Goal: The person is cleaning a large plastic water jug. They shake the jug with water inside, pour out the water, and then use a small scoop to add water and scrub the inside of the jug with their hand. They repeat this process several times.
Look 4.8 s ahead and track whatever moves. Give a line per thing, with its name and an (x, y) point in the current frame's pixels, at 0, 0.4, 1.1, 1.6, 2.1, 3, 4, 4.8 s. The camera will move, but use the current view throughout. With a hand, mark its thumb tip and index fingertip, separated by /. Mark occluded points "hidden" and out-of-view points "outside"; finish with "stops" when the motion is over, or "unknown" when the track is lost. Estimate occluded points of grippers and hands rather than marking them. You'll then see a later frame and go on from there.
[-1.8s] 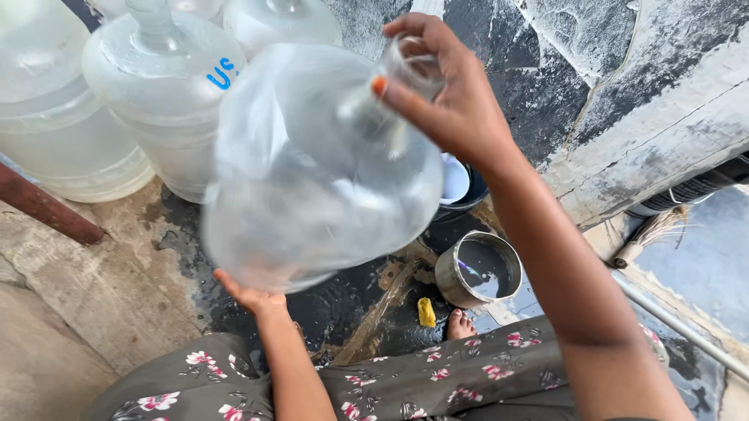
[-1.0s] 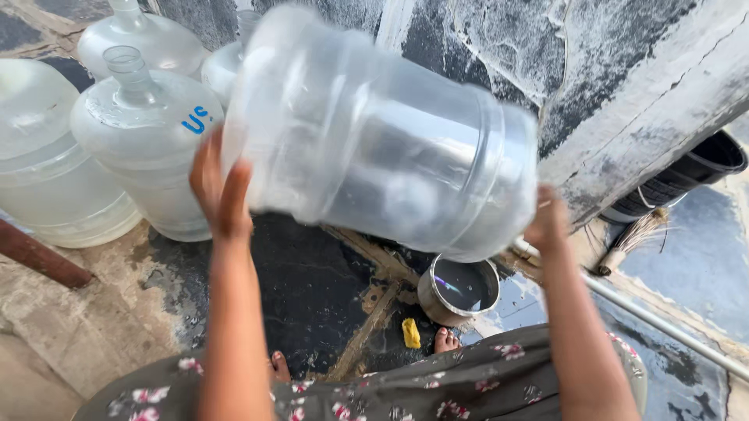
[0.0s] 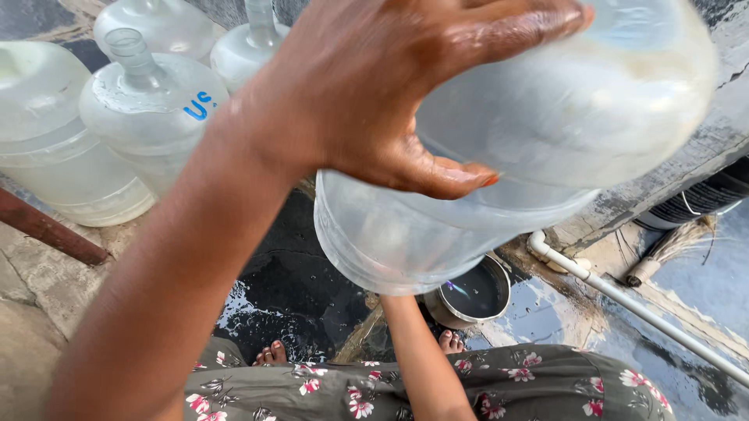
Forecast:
large clear plastic water jug: (491, 146) (489, 111) (480, 115) (521, 120) (538, 135) (576, 116) (579, 130) (565, 139)
right hand: (411, 226)/(392, 209) (429, 224)/(409, 208) (447, 220)/(430, 204) (465, 221)/(449, 204) (503, 228)/(486, 211) (526, 204)/(512, 188) (515, 204)/(501, 191) (514, 211)/(501, 198)

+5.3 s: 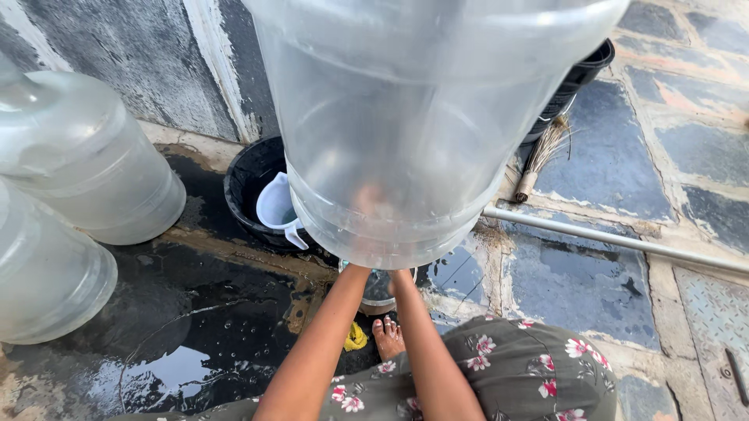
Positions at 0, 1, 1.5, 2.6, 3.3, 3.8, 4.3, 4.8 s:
large clear plastic water jug: (404, 111) (401, 107) (360, 111) (156, 337) (192, 294) stops
white plastic scoop mug with handle: (277, 206) (277, 206) (277, 206) (277, 206) (306, 197) (325, 208) (285, 184) (141, 140)
left hand: (379, 203)/(386, 190) (374, 202)/(385, 195) (373, 202)/(380, 196) (124, 266)/(214, 225) (34, 294)/(73, 257) (79, 275)/(75, 258) (106, 274)/(86, 253) (167, 257)/(106, 246)
right hand: (402, 217)/(387, 209) (400, 198)/(385, 192) (402, 217)/(387, 213) (136, 241)/(168, 220) (296, 220)/(308, 214) (303, 228)/(307, 225) (278, 205)/(288, 198) (184, 196)/(198, 186)

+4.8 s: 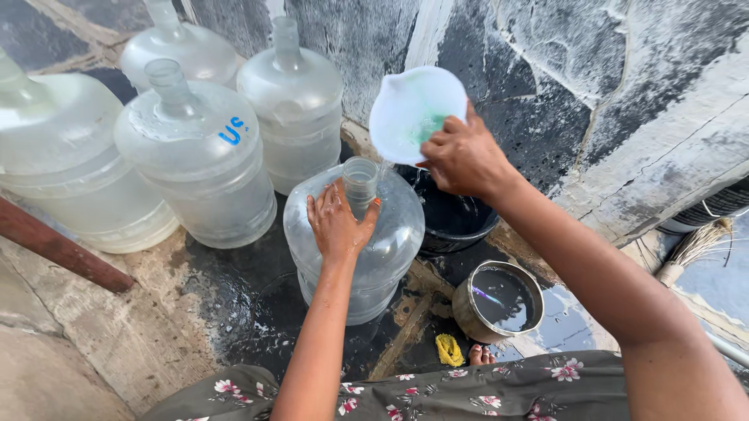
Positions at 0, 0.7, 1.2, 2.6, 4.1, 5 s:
large clear plastic water jug: (355, 243) (355, 243) (355, 243) (350, 239) (389, 207) (371, 193)
white plastic scoop mug with handle: (418, 115) (406, 114) (403, 111) (441, 203) stops
left hand: (377, 203)/(340, 179) (379, 197)/(340, 183) (378, 201)/(340, 182) (298, 294)/(302, 295) (250, 255)/(254, 240) (297, 163)/(250, 142)
right hand: (424, 163)/(434, 159) (420, 156)/(425, 154) (414, 149)/(425, 153) (365, 200)/(387, 163) (558, 165)/(553, 180) (523, 225)/(502, 223)

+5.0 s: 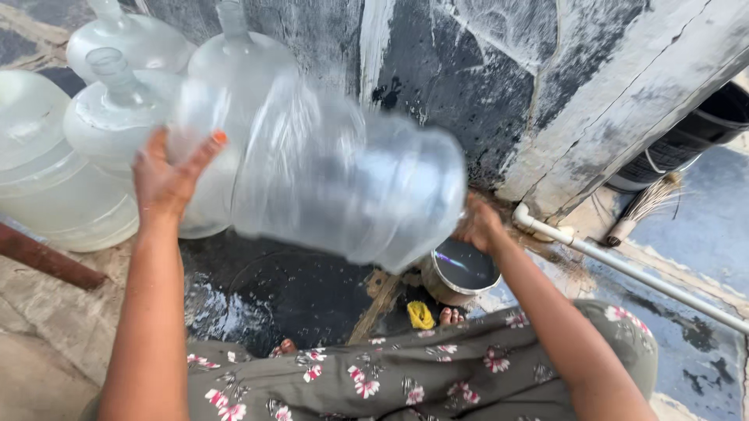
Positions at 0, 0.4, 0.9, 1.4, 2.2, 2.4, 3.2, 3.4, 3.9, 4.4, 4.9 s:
large clear plastic water jug: (322, 173) (314, 195) (312, 180) (283, 115) (309, 176) (276, 109) (313, 120) (302, 113) (321, 254) (295, 120) (321, 239)
left hand: (225, 143)/(182, 127) (203, 170)/(191, 168) (203, 161)/(184, 142) (116, 144)/(106, 113) (197, 173)/(169, 153) (105, 144)/(82, 101) (147, 127)/(148, 125) (137, 128)/(117, 91) (238, 201)/(206, 213) (151, 163)/(108, 90) (240, 193)/(205, 200)
right hand: (475, 193)/(458, 194) (467, 188)/(458, 198) (469, 181)/(450, 188) (500, 137)/(483, 139) (480, 180)/(461, 182) (500, 137)/(487, 134) (510, 136)/(505, 144) (505, 137)/(492, 129) (452, 210)/(439, 228) (494, 158)/(468, 150) (458, 224)/(449, 235)

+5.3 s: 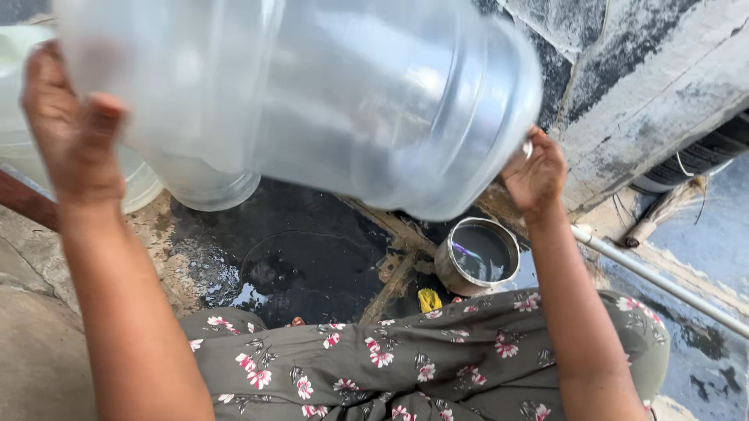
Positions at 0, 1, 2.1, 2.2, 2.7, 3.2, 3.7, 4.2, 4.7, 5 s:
large clear plastic water jug: (304, 91) (334, 114) (434, 94) (452, 99) (498, 70) (511, 98) (552, 116) (534, 94) (530, 98) (512, 71)
left hand: (122, 108)/(96, 52) (205, 120)/(175, 75) (450, 88)/outside (466, 91)/outside (436, 207)/(415, 172) (467, 207)/(453, 189) (493, 216)/(482, 199) (499, 178)/(489, 164) (498, 191)/(489, 179) (470, 164)/(467, 151)
right hand: (536, 135)/(519, 129) (526, 156)/(501, 146) (423, 192)/(405, 180) (419, 196)/(401, 184) (440, 189)/(416, 177) (457, 196)/(443, 185) (488, 207)/(474, 197) (508, 173)/(494, 164) (500, 184)/(488, 178) (468, 199)/(464, 198)

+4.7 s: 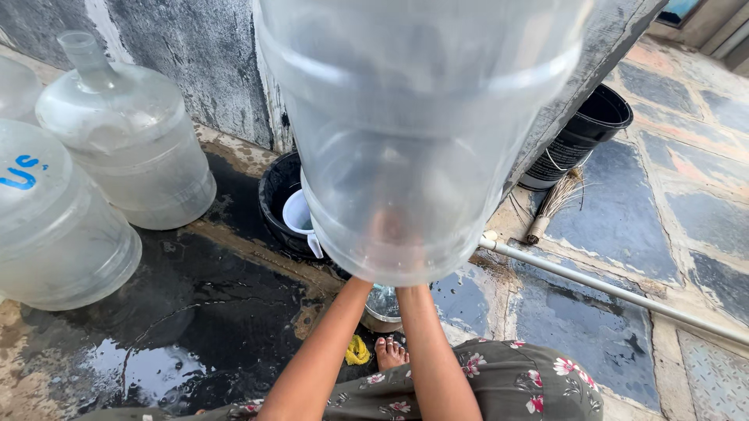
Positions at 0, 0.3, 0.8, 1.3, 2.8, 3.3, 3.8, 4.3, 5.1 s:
large clear plastic water jug: (412, 129) (387, 106) (426, 26) (263, 78) (294, 60) (226, 79) (321, 122) (203, 62) (295, 77)
left hand: (401, 222)/(393, 209) (364, 204)/(362, 188) (282, 233)/(313, 224) (260, 250)/(281, 231) (268, 273)/(288, 260) (258, 273)/(277, 262) (265, 271)/(284, 269) (60, 128)/(117, 114) (79, 140)/(122, 130)
right hand: (399, 217)/(389, 210) (374, 235)/(373, 232) (316, 182)/(333, 153) (259, 235)/(273, 215) (277, 193)/(310, 167) (243, 189)/(263, 167) (261, 242)/(280, 212) (281, 201)/(284, 157) (277, 204)/(275, 188)

